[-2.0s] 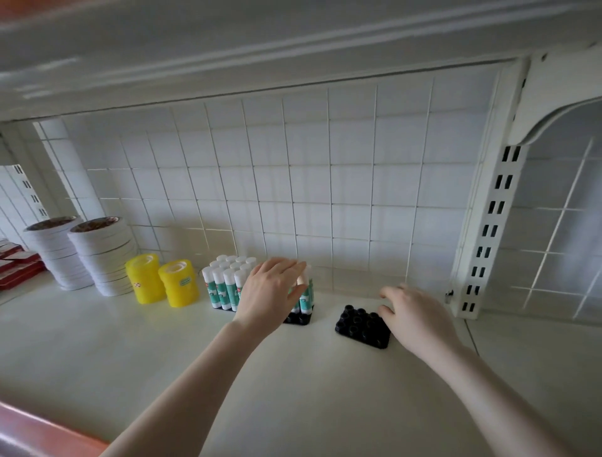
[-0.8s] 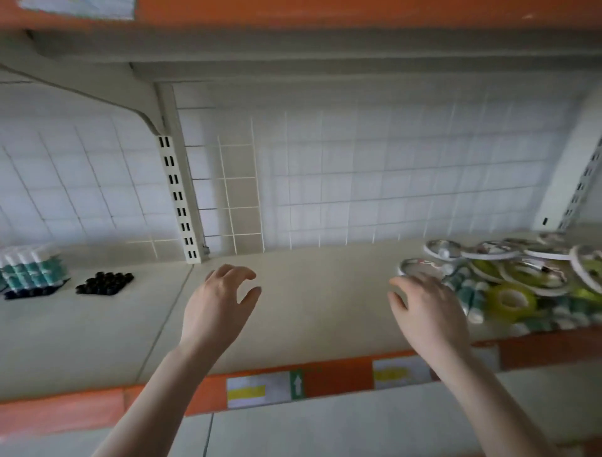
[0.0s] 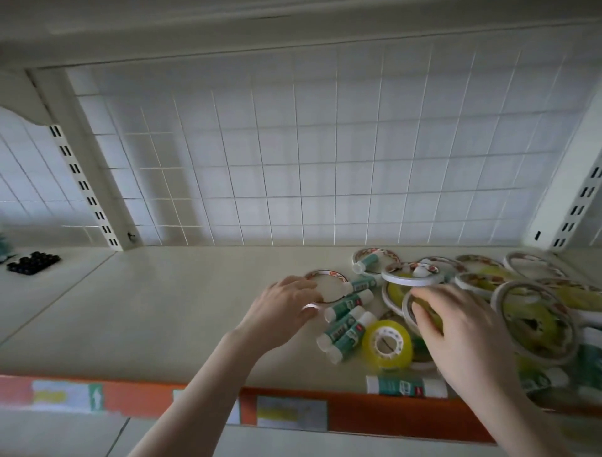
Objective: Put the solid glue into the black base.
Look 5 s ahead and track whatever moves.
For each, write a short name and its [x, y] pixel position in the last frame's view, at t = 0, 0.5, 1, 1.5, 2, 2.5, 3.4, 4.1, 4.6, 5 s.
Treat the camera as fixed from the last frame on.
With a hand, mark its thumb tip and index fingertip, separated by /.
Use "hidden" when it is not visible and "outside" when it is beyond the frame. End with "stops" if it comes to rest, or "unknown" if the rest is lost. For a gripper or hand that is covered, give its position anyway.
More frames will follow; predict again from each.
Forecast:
thin white tape roll: [325, 287] [304, 293] [290, 298] [279, 294] [263, 292] [252, 285] outside outside outside outside
green and white glue stick: [361, 285] [361, 285] [315, 288] [305, 287] [308, 283] [330, 266] outside outside outside outside
left hand: [318, 305]/[325, 293] [302, 315]/[303, 312] [286, 322]/[287, 318] [274, 321]/[275, 317] [262, 318]/[261, 316] [255, 307]/[257, 303] outside outside outside outside
right hand: [419, 312]/[419, 299] [407, 309]/[405, 294] [340, 270]/[332, 270] [330, 284]/[325, 282] [330, 278]/[330, 274] [345, 254]/[343, 245] [107, 286]/[100, 277] outside outside outside

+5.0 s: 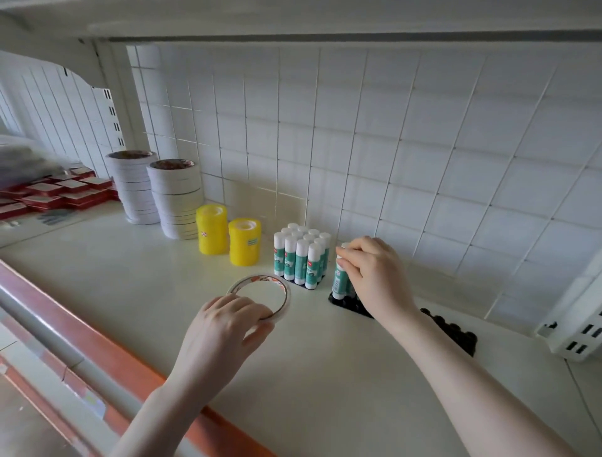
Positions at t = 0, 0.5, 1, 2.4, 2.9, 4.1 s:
thin white tape roll: [260, 299] [263, 299] [265, 299] outside [20, 133] [78, 134]
left hand: [271, 320]/[267, 323] [273, 320]/[269, 323] [274, 320]/[270, 321] [25, 219]/[32, 221] [70, 164]/[73, 162] [110, 151]/[126, 160]
right hand: [344, 263]/[341, 260] [344, 259]/[339, 256] [345, 265]/[342, 263] [151, 255]/[149, 258] [129, 220]/[132, 227] [150, 255]/[142, 241]

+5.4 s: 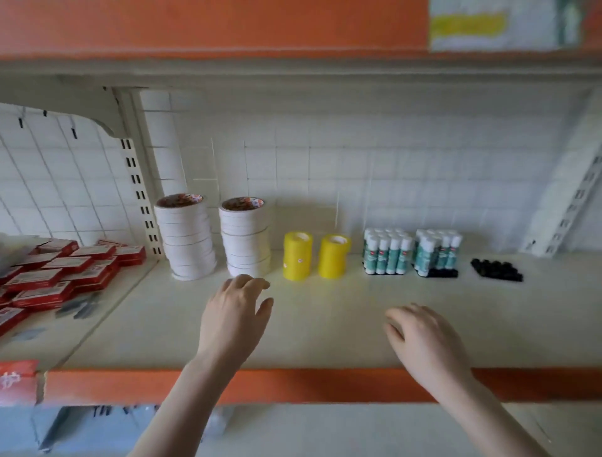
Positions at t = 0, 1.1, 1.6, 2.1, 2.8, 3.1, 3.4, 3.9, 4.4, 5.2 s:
left hand: [267, 302]/[266, 288] outside outside outside outside outside outside outside outside outside
right hand: [394, 338]/[394, 333] outside outside outside outside outside outside outside outside outside

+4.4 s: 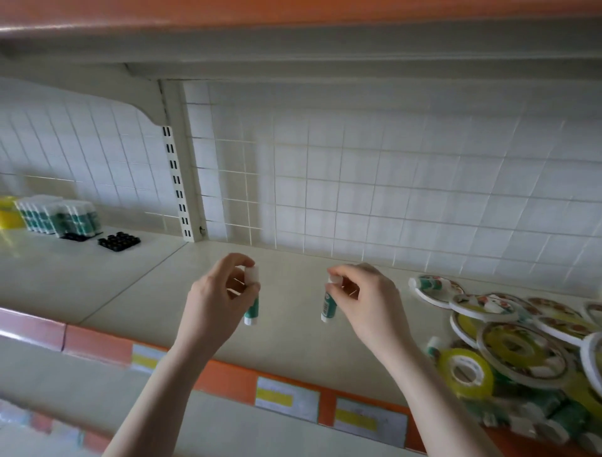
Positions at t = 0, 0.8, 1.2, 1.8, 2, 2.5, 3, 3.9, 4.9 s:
green and white glue stick: [251, 297] outside outside outside outside outside [20, 207] [55, 218] hidden
green and white glue stick: [331, 297] [63, 238] [48, 210] [56, 218] [54, 219] [58, 221] hidden hidden hidden
left hand: [254, 289]/[255, 270] outside outside [5, 228]/outside [4, 229]/outside outside [35, 203]/[37, 192] [63, 210]/[70, 209] [45, 227]/[53, 217]
right hand: [331, 287]/[329, 277] [70, 226]/[72, 222] [50, 198]/[55, 195] [58, 210]/[63, 208] [60, 211]/[61, 212] [75, 217]/[65, 210] [116, 233]/[111, 229] [121, 232]/[122, 231] [150, 271]/[149, 267]

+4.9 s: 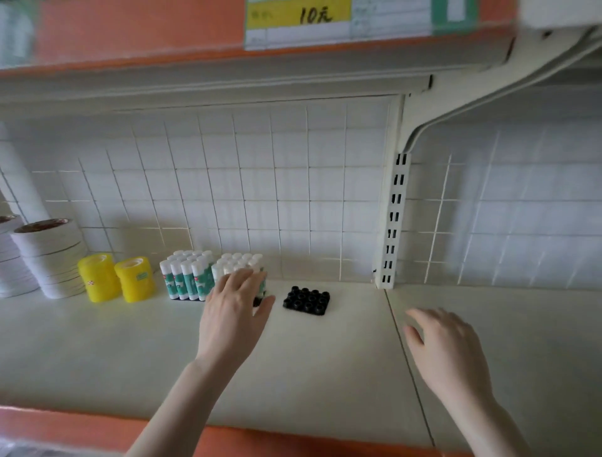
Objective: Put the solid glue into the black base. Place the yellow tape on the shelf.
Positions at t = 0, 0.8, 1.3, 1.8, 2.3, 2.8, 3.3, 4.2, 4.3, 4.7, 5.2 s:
green and white glue stick: hidden hidden outside outside outside outside outside [392, 393] [335, 381] [242, 310] [240, 275]
yellow tape roll: hidden outside outside outside outside outside outside [470, 377] [428, 374] [329, 325] [297, 307]
left hand: [269, 299]/[260, 282] [573, 356]/[552, 325] outside outside outside outside outside [377, 374]/[387, 352] [328, 364]/[330, 341] [245, 304]/[245, 288] [242, 266]/[243, 251]
right hand: [413, 340]/[415, 335] outside outside outside outside outside outside [463, 406]/[455, 363] [417, 394]/[409, 349] [310, 326]/[312, 297] [277, 305]/[282, 274]

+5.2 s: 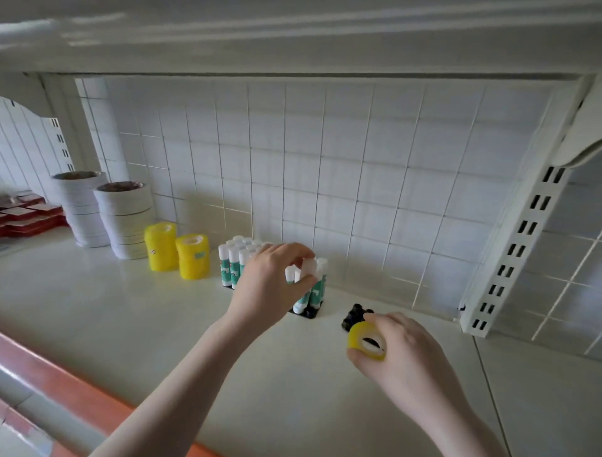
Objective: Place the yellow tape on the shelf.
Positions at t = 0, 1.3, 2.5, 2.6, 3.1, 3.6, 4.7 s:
green and white glue stick: [305, 286] [314, 296] [295, 290] stops
yellow tape roll: [368, 342] [364, 351] [174, 240] [170, 234] [188, 233] stops
left hand: [308, 275]/[312, 258] [314, 293]/[315, 272] [93, 263]/[96, 258] [102, 273]/[104, 263] [104, 277]/[104, 266] [101, 273]/[104, 263] [99, 277]/[103, 265]
right hand: [344, 334]/[353, 296] [338, 343]/[352, 305] [158, 243]/[181, 221] [156, 236]/[179, 214] [175, 236]/[196, 216] [175, 239]/[196, 215] [177, 248]/[200, 217]

